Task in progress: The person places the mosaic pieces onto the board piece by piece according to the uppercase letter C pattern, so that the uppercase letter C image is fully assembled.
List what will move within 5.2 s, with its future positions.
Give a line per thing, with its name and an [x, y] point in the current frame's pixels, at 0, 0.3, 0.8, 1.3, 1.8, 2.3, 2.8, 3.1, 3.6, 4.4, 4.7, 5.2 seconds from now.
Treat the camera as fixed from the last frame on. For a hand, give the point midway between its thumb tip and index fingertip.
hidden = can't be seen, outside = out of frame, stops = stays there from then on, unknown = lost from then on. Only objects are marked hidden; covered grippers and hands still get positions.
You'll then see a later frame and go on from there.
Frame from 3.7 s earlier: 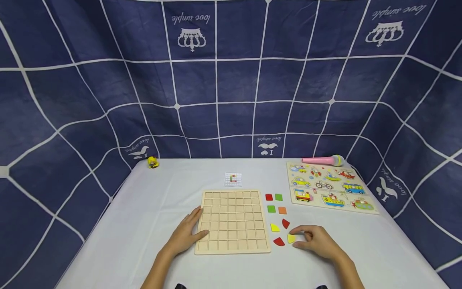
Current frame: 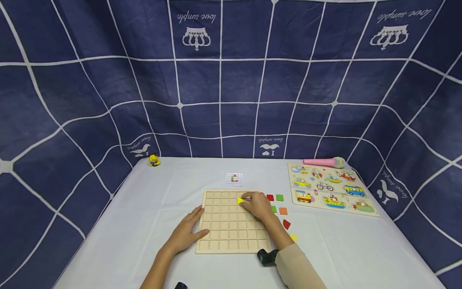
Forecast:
red square tile: [270, 197] [270, 197] [270, 197] [270, 198] [251, 187] [233, 195] [233, 200] stops
right hand: [239, 202] [253, 193] [270, 197] [270, 200] [250, 190] [231, 198] [231, 203] [232, 201] [263, 196] [290, 242] [290, 241] [297, 241]

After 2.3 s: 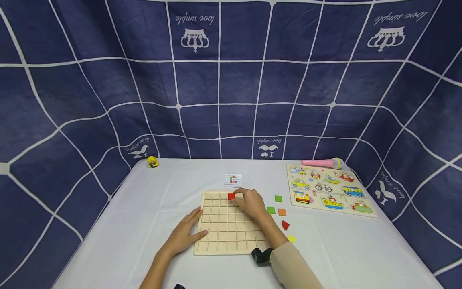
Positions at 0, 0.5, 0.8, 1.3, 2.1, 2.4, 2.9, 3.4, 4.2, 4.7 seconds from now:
right hand: [230, 199] [229, 204] [231, 202] [261, 197] [289, 243] [289, 242] [296, 242] [290, 239] [294, 241] [289, 237]

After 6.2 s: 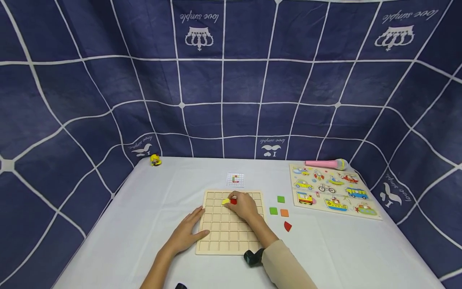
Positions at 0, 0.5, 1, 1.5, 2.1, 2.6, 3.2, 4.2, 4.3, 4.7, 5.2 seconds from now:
green square tile: [281, 199] [281, 199] [281, 199] [281, 199] [280, 199] [254, 195] [227, 207] stops
right hand: [223, 204] [228, 200] [260, 192] [281, 201] [281, 202] [253, 198] [225, 209] [246, 206] [252, 205] [271, 210] [275, 215]

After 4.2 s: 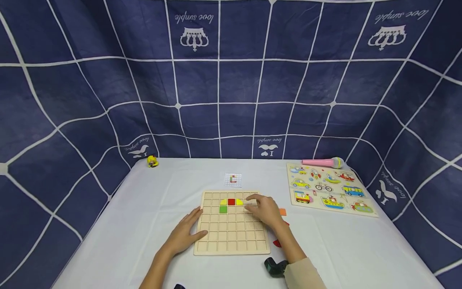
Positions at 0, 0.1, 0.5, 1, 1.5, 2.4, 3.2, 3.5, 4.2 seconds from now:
green square tile: [271, 210] [271, 210] [271, 210] [271, 210] [264, 204] [224, 216] stops
right hand: [243, 206] [250, 205] [269, 209] [273, 214] [264, 207] [223, 219] [231, 217] [257, 216] [285, 228]

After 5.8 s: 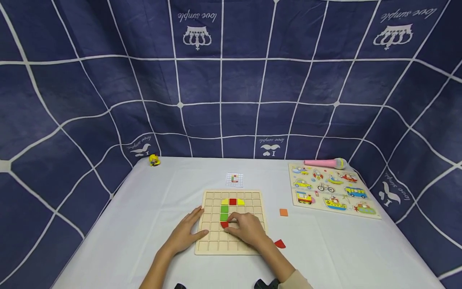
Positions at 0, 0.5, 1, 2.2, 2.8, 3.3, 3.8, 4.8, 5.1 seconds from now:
orange square tile: [284, 212] [284, 212] [284, 212] [284, 212] [265, 212] [234, 224] stops
right hand: [223, 229] [222, 230] [225, 229] [281, 215] [261, 216] [229, 228] [228, 230] [276, 249] [277, 247]

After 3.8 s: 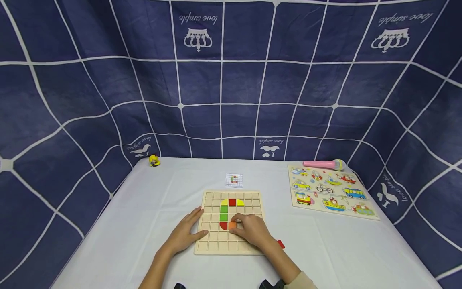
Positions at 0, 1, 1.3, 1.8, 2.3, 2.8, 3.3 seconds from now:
red quarter-circle tile: [281, 244] [279, 244] [279, 242] [278, 231] [278, 232] [273, 225] [244, 224]
right hand: [228, 230] [275, 249] [277, 247] [278, 236] [274, 238] [268, 231] [240, 230]

